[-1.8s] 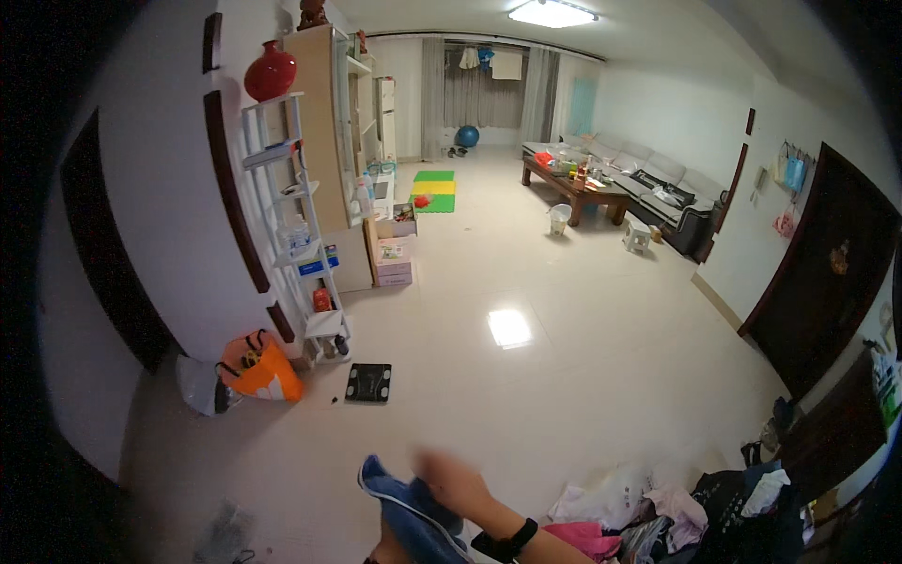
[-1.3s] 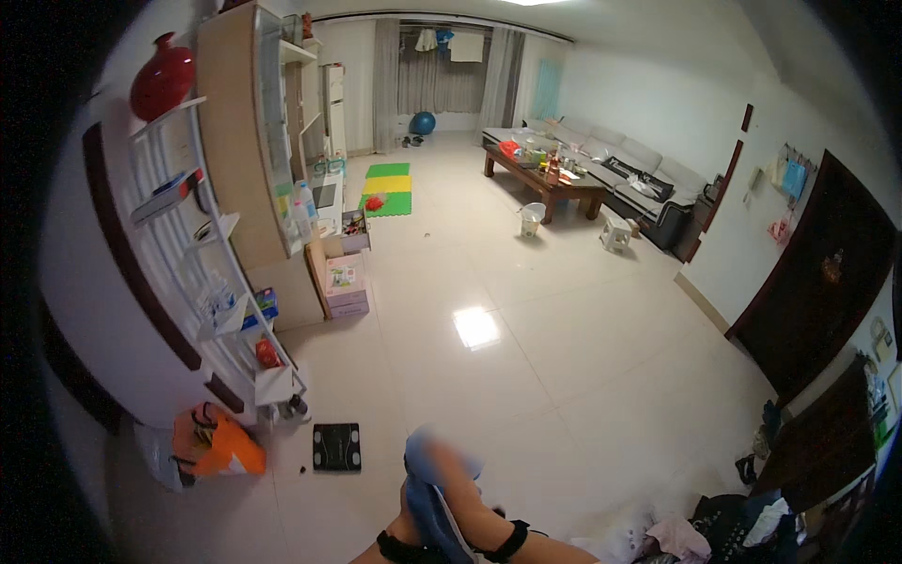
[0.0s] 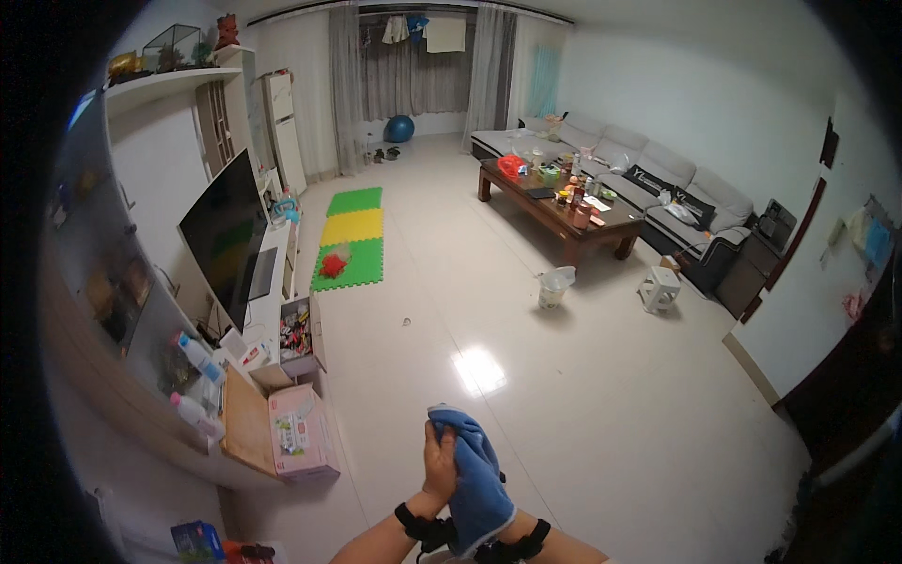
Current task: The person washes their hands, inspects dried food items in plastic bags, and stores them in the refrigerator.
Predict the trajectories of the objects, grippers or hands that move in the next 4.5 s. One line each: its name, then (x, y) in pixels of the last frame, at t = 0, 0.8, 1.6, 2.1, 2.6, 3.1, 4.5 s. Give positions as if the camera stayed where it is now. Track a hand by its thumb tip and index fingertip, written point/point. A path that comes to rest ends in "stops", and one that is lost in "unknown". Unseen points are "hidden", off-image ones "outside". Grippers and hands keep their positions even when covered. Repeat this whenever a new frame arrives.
blue towel: (474, 477) (449, 186) (456, 161) (454, 118) (462, 125) (471, 120) (505, 108)
left hand: (444, 427)/(451, 421) (448, 163)/(456, 169) (453, 157)/(455, 162) (455, 116)/(460, 118) (464, 125)/(466, 128) (459, 128)/(455, 129) (504, 103)/(503, 103)
right hand: (457, 453)/(445, 438) (435, 197)/(424, 200) (457, 158)/(454, 154) (455, 116)/(453, 118) (460, 122)/(459, 123) (468, 118)/(468, 120) (518, 122)/(521, 126)

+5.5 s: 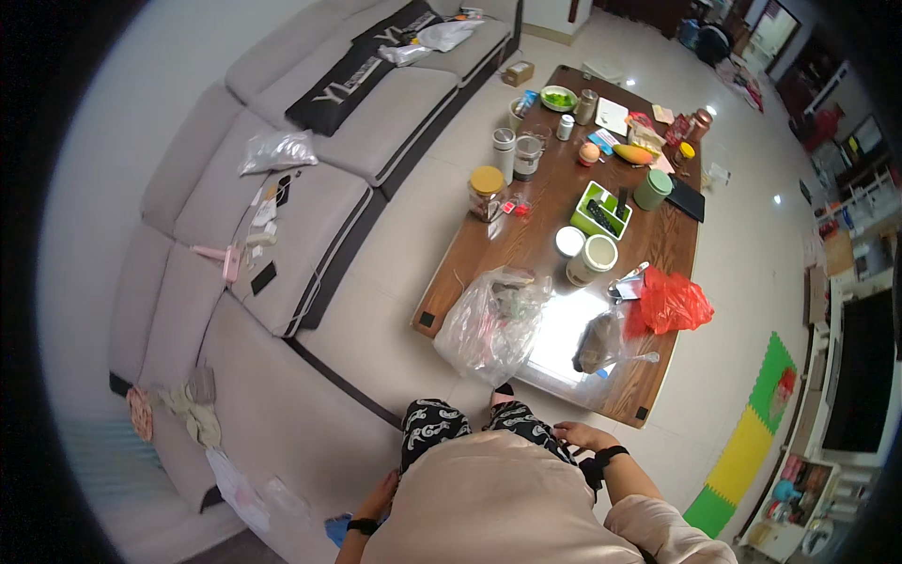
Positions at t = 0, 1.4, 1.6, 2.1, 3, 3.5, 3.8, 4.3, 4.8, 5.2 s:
left hand: (405, 490)/(404, 474) (385, 360)/(393, 325) (383, 367)/(390, 327) (365, 380)/(371, 336) (364, 394)/(367, 367) (368, 396)/(372, 376) (371, 378)/(372, 352) (383, 351)/(385, 334) (378, 337)/(381, 323) unknown
right hand: (548, 432)/(550, 430) (436, 419)/(473, 409) (437, 425)/(475, 414) (408, 423)/(442, 410) (400, 437)/(430, 425) unknown

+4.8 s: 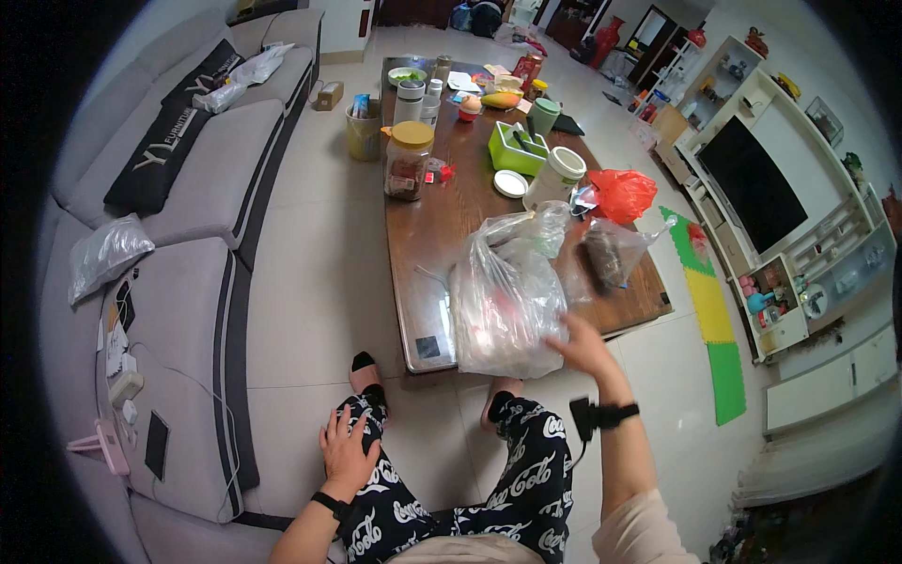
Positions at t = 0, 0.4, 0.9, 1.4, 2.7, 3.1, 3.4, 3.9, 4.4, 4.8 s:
small clear bag of dark dried leaves: (536, 233) (543, 234) (627, 228) (570, 413) (464, 401) (459, 398) (442, 411) stops
right hand: (544, 342)/(562, 309) (558, 240)/(558, 245) (654, 241)/(649, 231) (619, 455)/(623, 440) (580, 409)/(550, 413) (587, 415)/(529, 408) (562, 442)/(499, 444) (523, 495)/(506, 443) (516, 501)/(511, 446) (516, 498)/(511, 450)

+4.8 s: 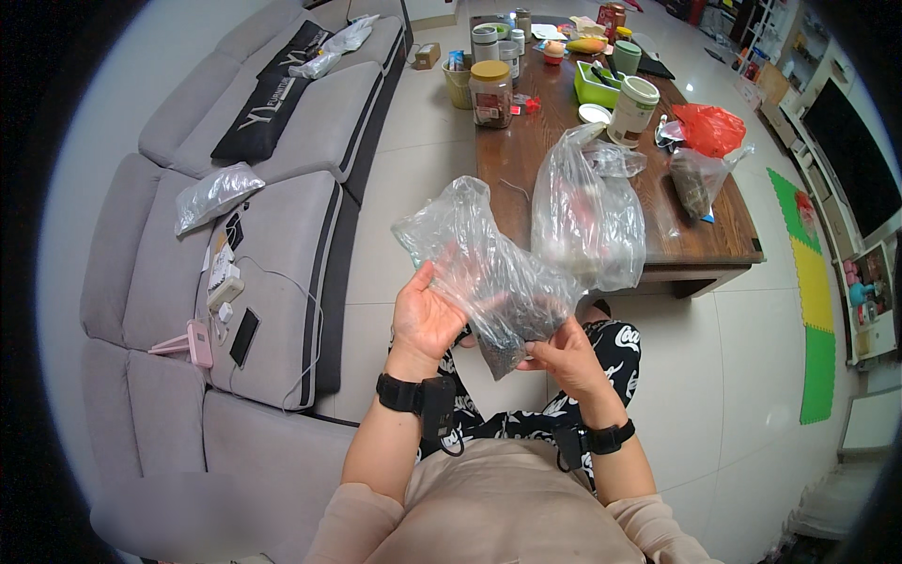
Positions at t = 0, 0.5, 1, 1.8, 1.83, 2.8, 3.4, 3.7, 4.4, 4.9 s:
small clear bag of dark dried leaves: (490, 282) (528, 280) (692, 220) (689, 202) stops
small clear bag of red beans: (613, 159) (613, 159) (613, 159) (613, 159) (613, 159) (589, 142) (544, 174) (540, 183) stops
large clear plastic bag with red print: (586, 220) (586, 220) (586, 220) (602, 182) (603, 181) (593, 210) (583, 237) (578, 241) (604, 280) (553, 348)
left hand: (433, 261)/(461, 240) (516, 297)/(512, 265) (516, 326)/(500, 285) (578, 204)/(583, 188) (585, 202)/(592, 189) (562, 224)/(533, 205) (575, 271)/(561, 261) (577, 293)/(564, 274) (495, 336)/(536, 324) (544, 350)/(532, 304)
right hand: (528, 345)/(534, 299) (514, 349)/(544, 289) (670, 227)/(679, 215) (559, 216)/(557, 194) (559, 219)/(555, 199) (616, 140)/(608, 131) (565, 137)/(556, 128) (585, 192)/(581, 186) (659, 305)/(651, 273) (632, 339)/(612, 303)

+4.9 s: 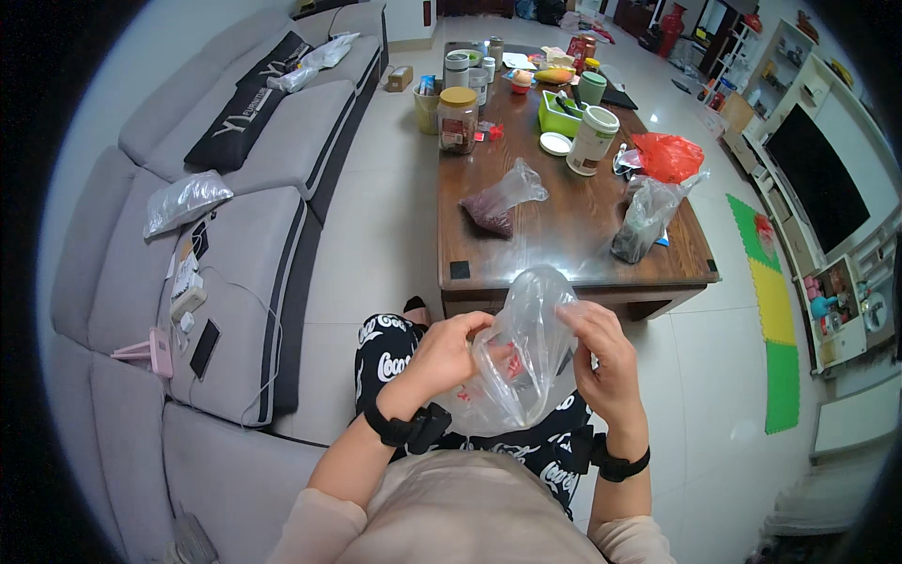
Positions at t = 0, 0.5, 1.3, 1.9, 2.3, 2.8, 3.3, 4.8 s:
large clear plastic bag with red print: (512, 355) (490, 373) (510, 341) (491, 366) (464, 389) (472, 407) (469, 410) (529, 425)
left hand: (503, 358)/(491, 316) (461, 335)/(458, 326) (472, 339)/(477, 308) (467, 328)/(471, 322) (424, 349)/(431, 341) (457, 439)/(466, 408) (485, 458)/(496, 435) (514, 333)/(514, 326)
right hand: (587, 346)/(567, 310) (595, 361)/(575, 324) (580, 382)/(584, 347) (491, 330)/(480, 318) (458, 366)/(457, 358) (460, 389)/(460, 385) (439, 394)/(439, 391) (502, 354)/(500, 340)

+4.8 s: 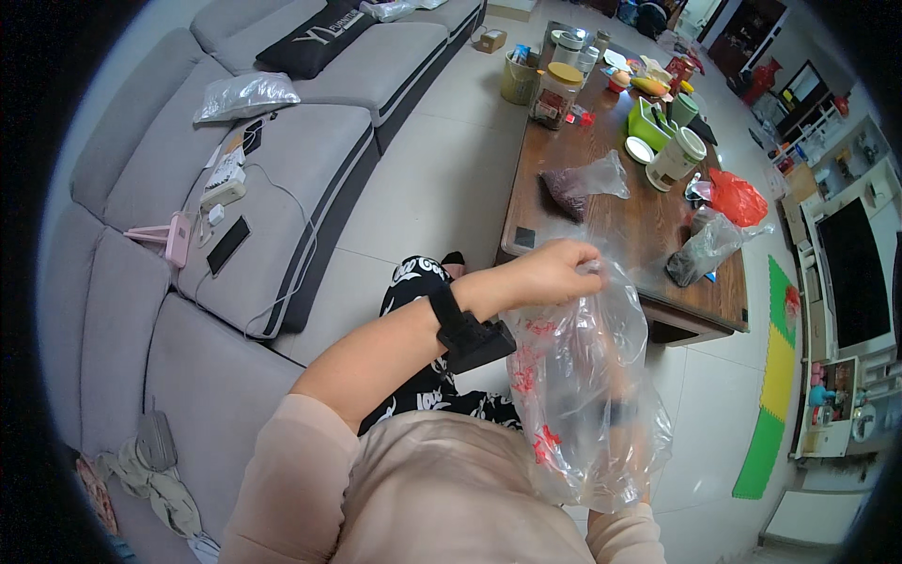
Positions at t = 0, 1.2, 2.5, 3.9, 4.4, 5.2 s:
large clear plastic bag with red print: (585, 388) (549, 349) (591, 365) (595, 315) (599, 355) (610, 326)
left hand: (603, 287)/(598, 282) (635, 406)/(650, 376) (589, 383)/(600, 376) (559, 247)/(573, 249) (653, 402)/(661, 396) (633, 307)/(643, 300)
right hand: (572, 308)/(570, 295) (545, 315)/(548, 301) (538, 299)/(543, 284) (590, 301)/(596, 286) (542, 299)/(550, 280) (578, 304)/(587, 285)

